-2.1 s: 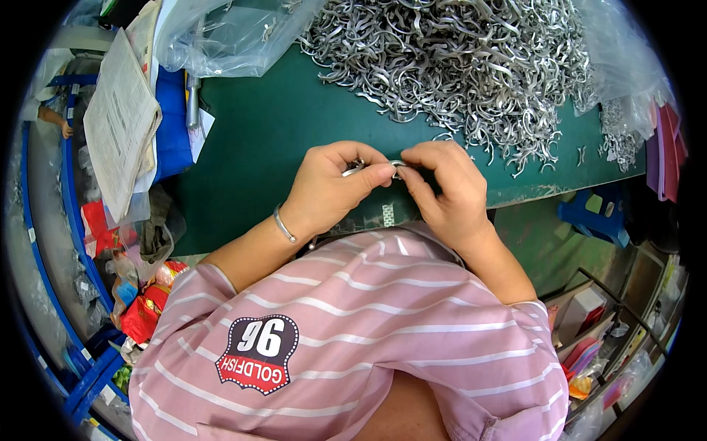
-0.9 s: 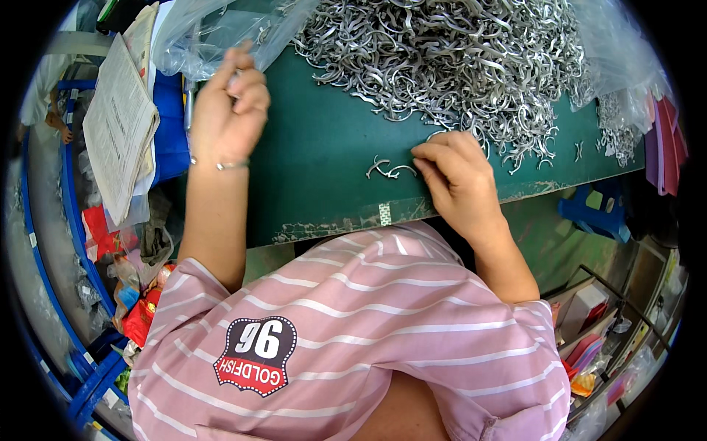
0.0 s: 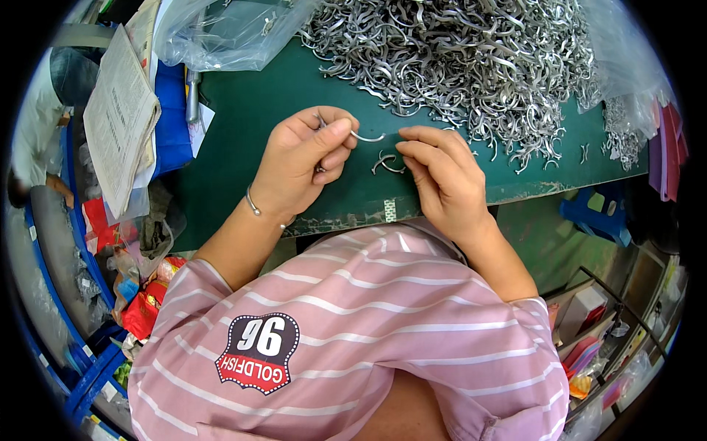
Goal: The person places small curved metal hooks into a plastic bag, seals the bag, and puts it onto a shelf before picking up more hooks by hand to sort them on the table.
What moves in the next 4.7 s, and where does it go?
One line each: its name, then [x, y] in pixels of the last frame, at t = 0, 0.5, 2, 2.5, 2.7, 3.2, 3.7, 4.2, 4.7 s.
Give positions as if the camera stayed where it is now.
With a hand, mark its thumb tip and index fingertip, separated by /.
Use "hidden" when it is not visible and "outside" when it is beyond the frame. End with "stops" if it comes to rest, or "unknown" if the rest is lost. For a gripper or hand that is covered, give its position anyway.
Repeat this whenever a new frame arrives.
handful of curved metal hooks: [321, 143] [326, 162] [356, 152] [327, 136] [307, 125] [311, 136] [317, 150] [324, 166] [347, 162]
small curved metal hook: [382, 161] [378, 163] [402, 163] hidden hidden hidden hidden hidden hidden
small C-shaped metal clip: hidden hidden hidden [442, 139] [419, 159] [417, 158] [408, 166] hidden hidden
left hand: [341, 123]/[352, 128] [336, 120]/[352, 140] [393, 161]/[388, 160] [230, 45]/[253, 34] [331, 102]/[374, 121] outside outside [375, 169]/[401, 174] [384, 157]/[400, 163]
right hand: [411, 162]/[409, 149] [399, 165]/[400, 160] [411, 169]/[414, 163] [468, 153]/[469, 143] [435, 166]/[432, 149] [444, 142]/[442, 132] [419, 169]/[417, 161] [583, 129]/[587, 126] [638, 106]/[637, 98]

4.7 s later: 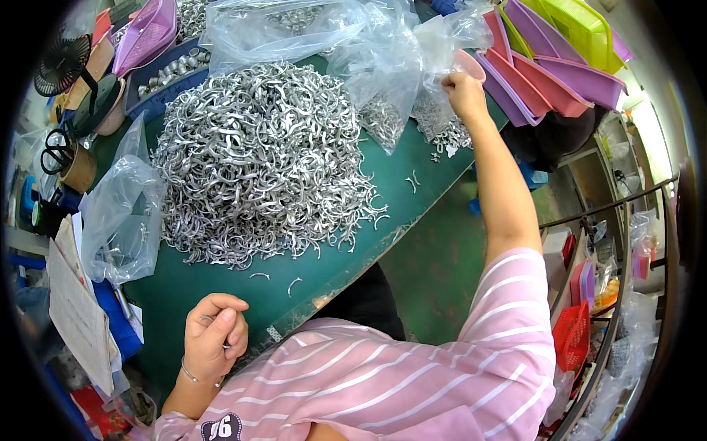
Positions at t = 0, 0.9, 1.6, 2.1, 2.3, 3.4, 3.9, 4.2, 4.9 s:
handful of curved metal hooks: [210, 322] [216, 307] [223, 132] [248, 66] [251, 48] hidden hidden hidden hidden
small curved metal hook: hidden hidden hidden hidden hidden hidden [352, 244] [341, 255] [314, 280]
left hand: [228, 310]/[241, 308] [205, 279]/[228, 277] [190, 94]/[235, 90] [206, 31]/[259, 37] [214, 7]/[251, 21] [277, 292]/[280, 286] [302, 281]/[306, 277] stops
right hand: [448, 87]/[444, 81] [403, 58]/[396, 36] [321, 57]/[303, 54] [306, 85]/[290, 77] [310, 84]/[289, 76] [348, 244]/[352, 242] [351, 244]/[352, 239] [350, 240]/[350, 237] [320, 283]/[322, 273]

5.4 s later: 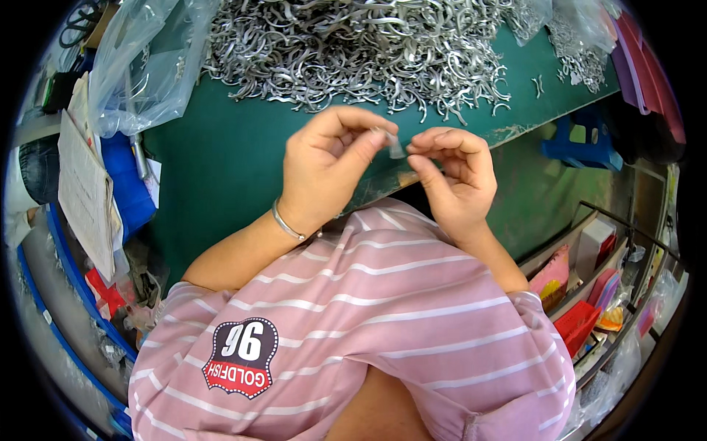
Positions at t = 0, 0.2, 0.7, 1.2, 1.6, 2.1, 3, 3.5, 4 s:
small curved metal hook: [335, 123] [335, 123] [335, 123] [335, 123] [333, 133] [339, 162] [361, 152] [361, 174] [361, 174]
small curved metal hook: [381, 149] [381, 149] [352, 153] [325, 186] [315, 189] [332, 175] hidden hidden hidden
small curved metal hook: [394, 146] [337, 128] [310, 176] [309, 185] [308, 192] [315, 193] hidden hidden hidden
left hand: [379, 134]/[380, 122] [332, 110]/[331, 100] [311, 155]/[306, 150] [320, 169]/[313, 165] [306, 177]/[298, 173] [330, 159]/[321, 153] [335, 155]/[329, 150] [292, 114]/[288, 112] [283, 113]/[279, 110]
right hand: [418, 157]/[434, 141] [412, 147]/[409, 140] [373, 161]/[376, 156] [351, 182]/[356, 166] [351, 134]/[352, 128] [352, 163]/[360, 151] [369, 159]/[393, 134] [379, 139]/[376, 128] [380, 132]/[367, 118]

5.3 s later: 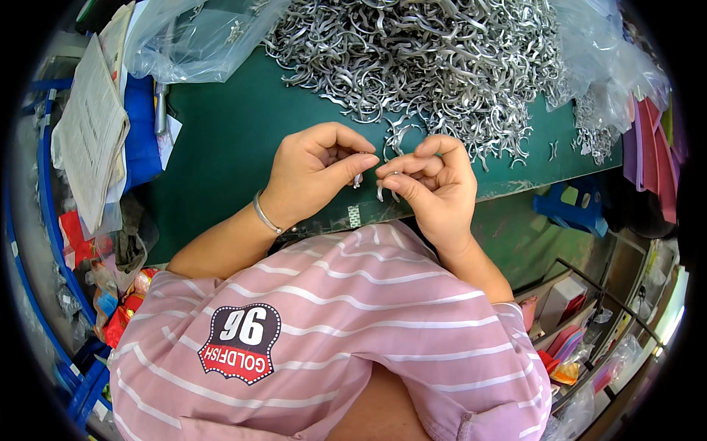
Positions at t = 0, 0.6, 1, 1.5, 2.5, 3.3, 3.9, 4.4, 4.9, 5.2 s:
clear plastic bag partly filled with metal hooks: [574, 53] [574, 53] [574, 53] [574, 53] [574, 53] [592, 64] [611, 87] [659, 145] [426, 236] [181, 211]
left hand: [370, 162]/[369, 152] [362, 150]/[358, 141] [350, 148]/[347, 140] [347, 148]/[343, 141] [355, 155]/[354, 147] [324, 151]/[325, 139] [326, 146]/[325, 138] [332, 145]/[328, 142] [305, 241]/[306, 146] [259, 209]/[249, 168]
right hand: [393, 178]/[417, 149] [391, 192]/[391, 181] [527, 144]/[528, 139] [566, 140]/[567, 139] [592, 111]/[592, 107] [544, 68]/[563, 58] [603, 83]/[592, 80] [658, 180]/[652, 192] [468, 155]/[449, 177] [205, 154]/[220, 201]

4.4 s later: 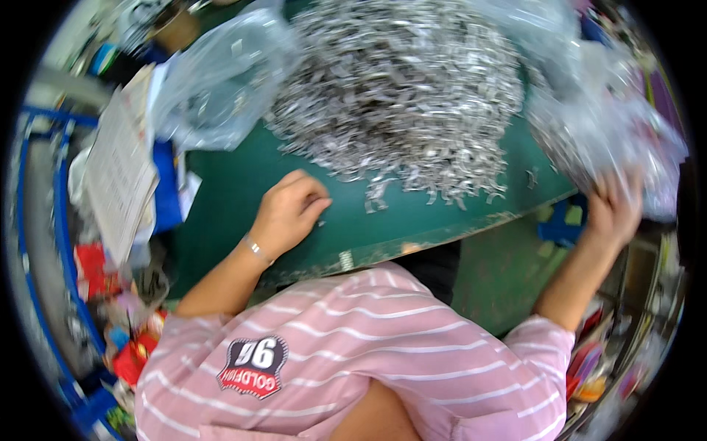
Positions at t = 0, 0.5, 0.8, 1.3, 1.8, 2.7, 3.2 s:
clear plastic bag partly filled with metal hooks: [597, 138] [395, 260] [196, 261] [201, 232] [240, 221] [263, 194] [282, 174]
nearly empty open clear plastic bag: [221, 79] [221, 79] [221, 79] [221, 79] [221, 79] [221, 79] [218, 47]
left hand: [325, 201]/[320, 199] [304, 282]/[297, 205] [266, 256]/[256, 223] [196, 241]/[211, 236] [232, 246]/[232, 230] [262, 274]/[254, 222] [216, 109]/[221, 115]
right hand: [637, 169]/[632, 184] [428, 198]/[408, 219] [222, 213]/[233, 246] [318, 203]/[314, 197] [405, 195]/[408, 191] [348, 232]/[352, 225] [360, 235]/[365, 230]

